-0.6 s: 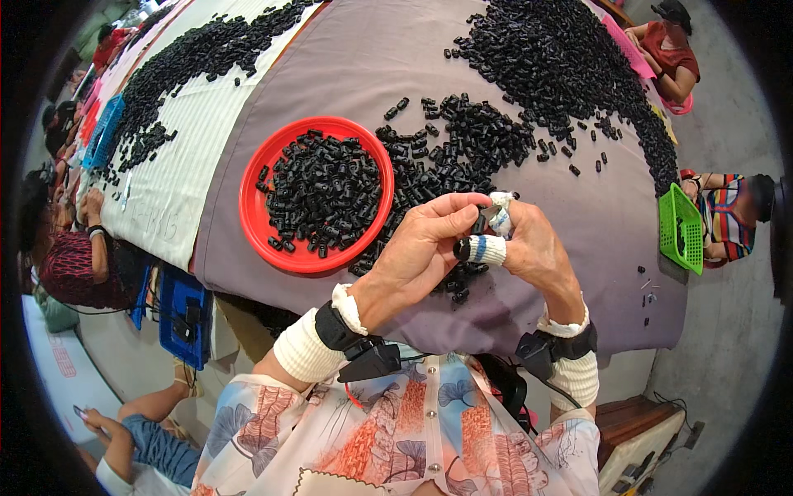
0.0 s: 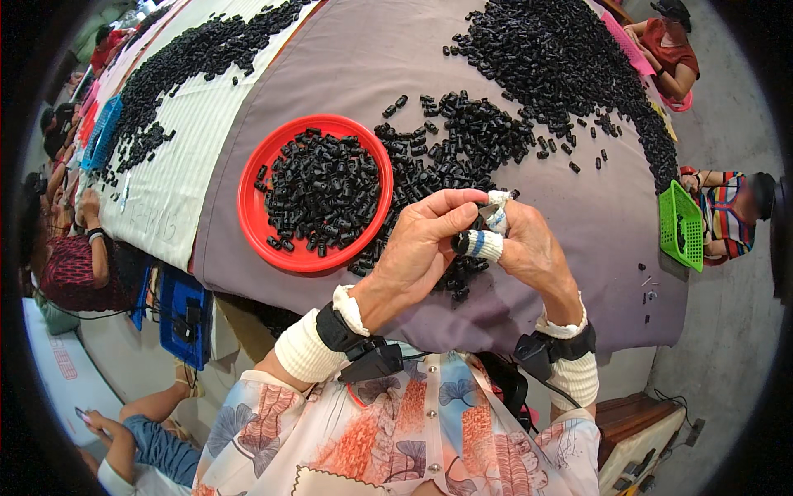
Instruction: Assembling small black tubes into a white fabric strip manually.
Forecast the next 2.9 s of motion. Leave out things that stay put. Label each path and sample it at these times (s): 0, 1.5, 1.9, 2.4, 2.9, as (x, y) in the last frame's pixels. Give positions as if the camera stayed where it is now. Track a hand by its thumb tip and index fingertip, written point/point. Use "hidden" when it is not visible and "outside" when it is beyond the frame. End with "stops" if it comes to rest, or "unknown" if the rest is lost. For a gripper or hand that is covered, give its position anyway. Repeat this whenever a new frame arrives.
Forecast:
left hand: (467, 204)/(482, 197) (474, 213)/(476, 200) (468, 218)/(475, 206) (463, 218)/(469, 222) (301, 163)/(322, 169)
right hand: (460, 242)/(483, 232) (466, 239)/(480, 200) (464, 243)/(478, 209) (462, 237)/(476, 209) (465, 226)/(473, 204)

